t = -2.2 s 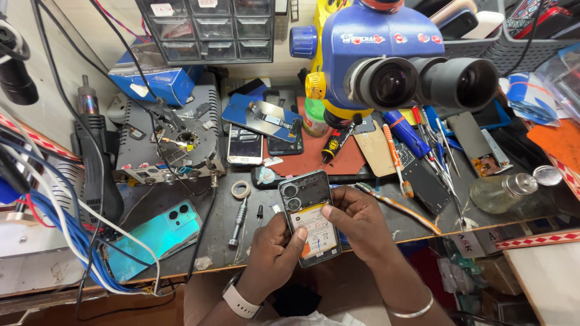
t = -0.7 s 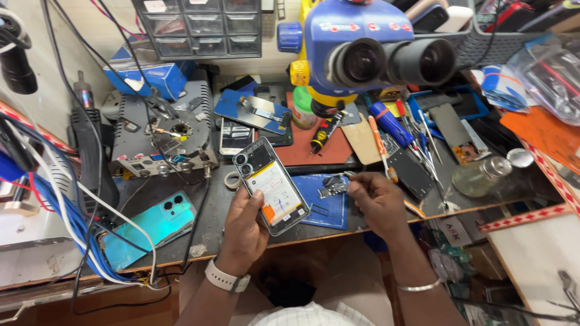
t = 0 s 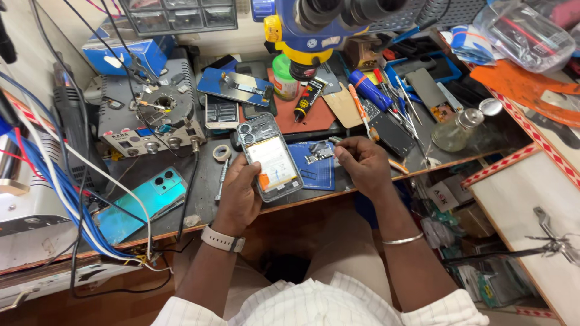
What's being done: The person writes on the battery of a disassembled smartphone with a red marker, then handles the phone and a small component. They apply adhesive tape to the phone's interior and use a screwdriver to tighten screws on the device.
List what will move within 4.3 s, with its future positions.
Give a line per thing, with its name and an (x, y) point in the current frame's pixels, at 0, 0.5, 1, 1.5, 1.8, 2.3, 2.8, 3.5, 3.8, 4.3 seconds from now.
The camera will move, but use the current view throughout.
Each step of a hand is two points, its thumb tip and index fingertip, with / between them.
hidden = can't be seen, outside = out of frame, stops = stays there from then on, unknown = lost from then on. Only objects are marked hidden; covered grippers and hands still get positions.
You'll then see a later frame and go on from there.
opened smartphone with exposed battery: (269, 158) (264, 161) (262, 162) (285, 178) (286, 178) (264, 186) (171, 216) (266, 160) stops
silver precision screwdriver: (222, 179) (222, 179) (222, 179) (222, 179) (222, 179) (222, 179) (274, 167) (335, 153) (328, 153) (325, 153)
black phone with exposed circuit board: (391, 132) (391, 132) (387, 125) (382, 119) (391, 107) (382, 126) stops
left hand: (258, 162)/(266, 147) (260, 167)/(262, 151) (258, 168)/(259, 150) (277, 181)/(285, 163) (278, 182)/(286, 163) (252, 193)/(260, 168) (156, 229)/(165, 195) (262, 169)/(233, 131) (262, 173)/(253, 138) (264, 172)/(271, 160)
right hand: (336, 148)/(336, 146) (393, 122)/(395, 120) (390, 141)/(403, 126) (380, 129)/(392, 128) (404, 96)/(411, 103) (348, 124)/(358, 108) (221, 187)/(211, 180) (327, 161)/(338, 142) (322, 161)/(332, 145) (319, 161)/(328, 145)

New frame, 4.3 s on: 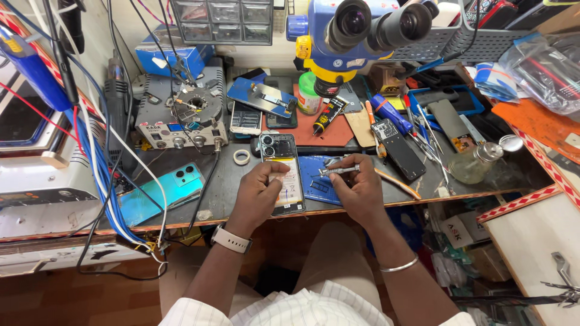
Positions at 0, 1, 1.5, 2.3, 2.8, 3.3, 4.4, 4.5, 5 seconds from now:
silver precision screwdriver: (340, 170) (337, 185) (336, 185) (323, 195) (321, 194) (320, 194) (321, 192) (322, 197) (336, 168)
left hand: (278, 181)/(287, 170) (277, 175)/(281, 163) stops
right hand: (333, 177)/(344, 163) (332, 191)/(340, 175) (330, 193)/(337, 177) (312, 202)/(325, 178) (313, 204)/(323, 177) (310, 199)/(323, 176) (313, 198)/(321, 178) (312, 207)/(323, 177) (327, 173)/(336, 154)

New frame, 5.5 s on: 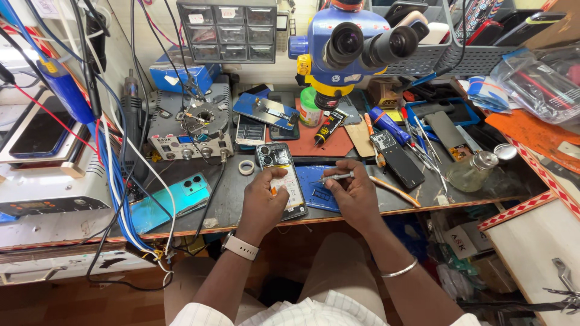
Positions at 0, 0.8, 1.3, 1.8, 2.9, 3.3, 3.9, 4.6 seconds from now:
silver precision screwdriver: (337, 177) (338, 175) (336, 186) (332, 193) stops
right hand: (327, 181)/(336, 164) (327, 178)/(337, 164) (330, 191)/(338, 176) (324, 200)/(330, 183) (326, 200)/(332, 186) (326, 202)/(335, 187) (325, 203)/(334, 188) (325, 198)/(334, 185)

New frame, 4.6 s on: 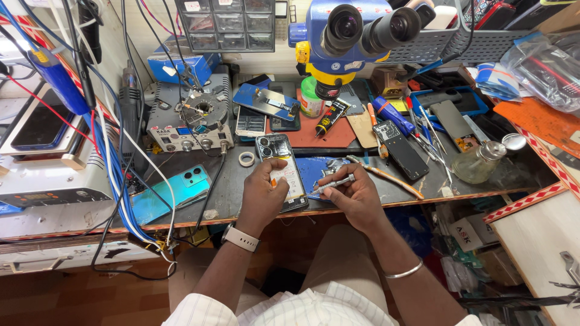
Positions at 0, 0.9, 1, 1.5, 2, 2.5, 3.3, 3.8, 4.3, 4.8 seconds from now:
silver precision screwdriver: (333, 184) (333, 183) (333, 183) (333, 184) (333, 184) (325, 189) (324, 191) (321, 189) stops
right hand: (327, 190)/(336, 177) (326, 189)/(335, 175) (326, 189)/(336, 176) (326, 191)/(335, 178) (325, 192)/(334, 179) (314, 195)/(327, 183) (313, 195)/(322, 177) (308, 192)/(316, 170) (315, 195)/(316, 171) (315, 195)/(316, 172)

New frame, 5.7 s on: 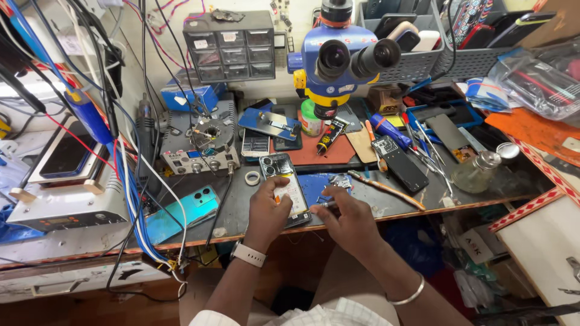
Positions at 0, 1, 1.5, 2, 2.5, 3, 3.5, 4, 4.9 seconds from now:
silver precision screwdriver: (324, 206) hidden hidden hidden (353, 176) (350, 180) (354, 181) (356, 181) (328, 202)

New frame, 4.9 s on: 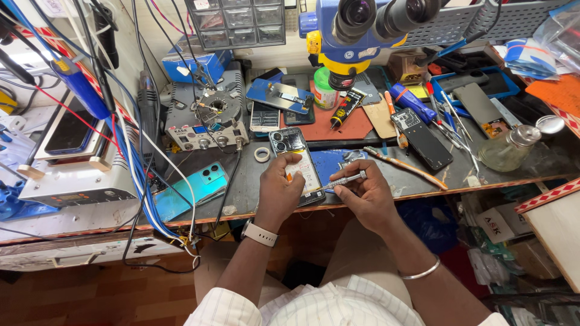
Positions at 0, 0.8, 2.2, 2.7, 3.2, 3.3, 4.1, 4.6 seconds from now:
silver precision screwdriver: (344, 180) (347, 179) (352, 171) (342, 190) (326, 194) (330, 194) (328, 189) (325, 190)
left hand: (299, 172)/(299, 158) (299, 172)/(299, 159) (309, 181)/(311, 171) (304, 180)/(309, 168) (304, 179)/(308, 166) stops
right hand: (337, 190)/(346, 171) (340, 188)/(349, 172) (344, 177)/(358, 165) (333, 195)/(343, 180) (323, 201)/(329, 179) (322, 200)/(330, 176) stops

